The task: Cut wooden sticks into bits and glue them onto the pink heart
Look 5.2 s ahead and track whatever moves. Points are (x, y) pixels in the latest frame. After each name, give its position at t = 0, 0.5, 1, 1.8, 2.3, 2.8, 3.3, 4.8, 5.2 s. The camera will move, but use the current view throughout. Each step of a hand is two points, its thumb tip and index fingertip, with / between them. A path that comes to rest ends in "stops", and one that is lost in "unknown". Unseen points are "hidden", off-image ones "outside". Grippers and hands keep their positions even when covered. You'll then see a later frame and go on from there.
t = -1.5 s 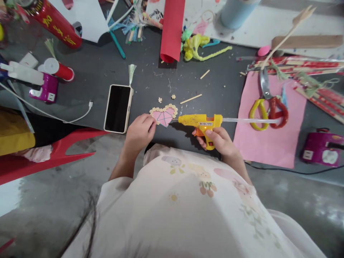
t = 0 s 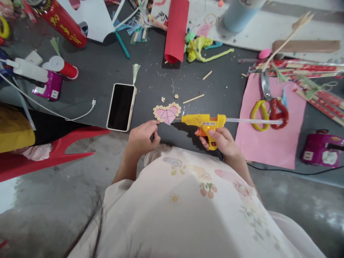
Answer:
yellow hot glue gun: (207, 125) (206, 117) (185, 109) (183, 109) (193, 105) (201, 96) (197, 92) (198, 94) (199, 94)
left hand: (155, 135)/(157, 135) (156, 134)/(157, 135) (156, 133)/(158, 134) (156, 133)/(158, 134) (153, 131)/(155, 132) (153, 121)/(155, 121) (160, 124)/(166, 122) (164, 121)/(165, 122) (164, 122)/(166, 122)
right hand: (207, 130)/(198, 135) (207, 122)/(197, 128) (186, 112)/(183, 129) (184, 113)/(181, 125) (194, 109)/(188, 123) (202, 101)/(191, 110) (197, 97)/(191, 113) (198, 100)/(191, 115) (200, 99)/(191, 115)

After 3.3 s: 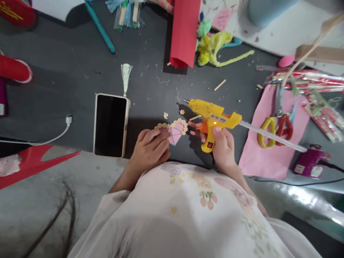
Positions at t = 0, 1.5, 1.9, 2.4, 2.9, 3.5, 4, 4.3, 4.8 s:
yellow hot glue gun: (213, 117) (212, 117) (213, 117) (214, 117) (219, 120) (217, 141) (223, 148) (227, 154) (218, 155)
left hand: (163, 147)/(170, 145) (168, 144)/(170, 144) (168, 144)/(170, 144) (167, 144)/(170, 144) (164, 147)/(167, 150) (159, 154)/(162, 155) stops
right hand: (215, 125)/(203, 140) (214, 126)/(203, 142) (215, 125)/(202, 141) (216, 126)/(204, 142) (220, 130)/(206, 141) (219, 148)/(203, 151) (225, 156)/(208, 158) (227, 163)/(211, 165) (219, 163)/(203, 163)

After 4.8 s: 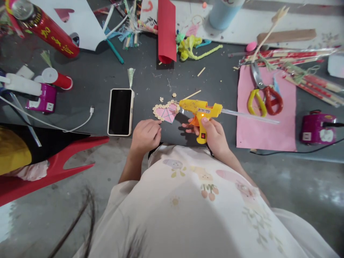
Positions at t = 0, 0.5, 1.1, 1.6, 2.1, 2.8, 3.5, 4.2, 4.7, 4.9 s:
yellow hot glue gun: (202, 112) (203, 115) (214, 115) (219, 123) (223, 127) (232, 110) (238, 104) (238, 103) (237, 106) (237, 106)
left hand: (158, 131)/(162, 130) (157, 129)/(159, 128) (158, 137)/(161, 139) (161, 151)/(158, 157) (156, 149)/(159, 144) (154, 130)/(156, 127) (153, 116)/(154, 111) (150, 116)/(152, 110) stops
right hand: (203, 117)/(193, 125) (203, 120)/(195, 132) (213, 120)/(205, 127) (216, 128)/(206, 132) (219, 132)/(215, 142) (225, 121)/(228, 113) (234, 115)/(245, 105) (233, 113)/(234, 105) (222, 118)/(216, 112) (221, 119)/(214, 113)

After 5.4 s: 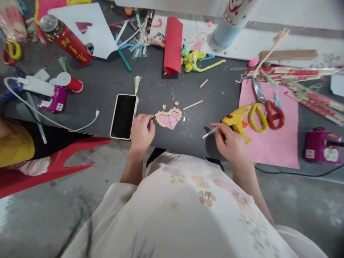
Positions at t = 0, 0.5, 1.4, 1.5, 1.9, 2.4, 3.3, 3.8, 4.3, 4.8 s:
left hand: (151, 121)/(155, 117) (151, 121)/(155, 117) (151, 121)/(155, 117) (152, 121)/(155, 118) (152, 123)/(156, 121) (153, 126)/(157, 123) (159, 127)/(163, 126) (177, 129)/(179, 128) stops
right hand: (217, 132)/(212, 125) (214, 134)/(208, 127) (211, 135)/(206, 130) (211, 135)/(206, 130) (211, 136)/(205, 130) (210, 137)/(204, 132) (213, 138)/(206, 132) (230, 138)/(221, 131) (239, 139)/(229, 133) (240, 139)/(230, 133)

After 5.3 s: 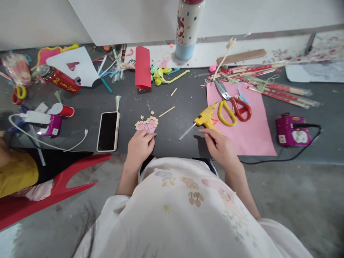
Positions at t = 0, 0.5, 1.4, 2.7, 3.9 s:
yellow hot glue gun: (206, 117) (206, 117) (207, 118) (207, 114) (203, 105)
longer thin wooden stick: (167, 112) (167, 112) (171, 107) (179, 113) (184, 122)
left hand: (153, 137)/(156, 135) (152, 138)/(154, 136) (168, 109)/(167, 112) (176, 116)/(176, 118) (181, 128)/(180, 127)
right hand: (207, 135)/(200, 131) (207, 136)/(200, 131) (220, 135)/(215, 129) (213, 126)/(216, 123) (232, 111)/(236, 106)

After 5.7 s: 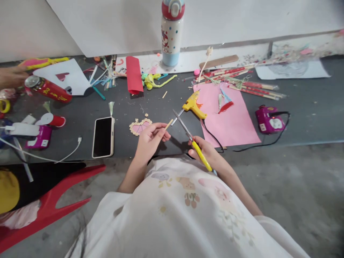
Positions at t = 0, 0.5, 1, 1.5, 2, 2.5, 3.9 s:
scissors with red and yellow handles: (193, 142) (184, 146) (181, 150) stops
longer thin wooden stick: (168, 125) (156, 136) (155, 138) (158, 140) (158, 139) (158, 139) (159, 136)
left hand: (166, 129)/(168, 126) (157, 138)/(157, 138) (156, 140)/(156, 136) (157, 143)/(158, 139) (156, 144)/(158, 138) (157, 143)/(159, 138) (159, 138)/(161, 142)
right hand: (186, 152)/(191, 147) (180, 155)/(189, 153) (179, 161)/(187, 157) (177, 163)/(184, 157) stops

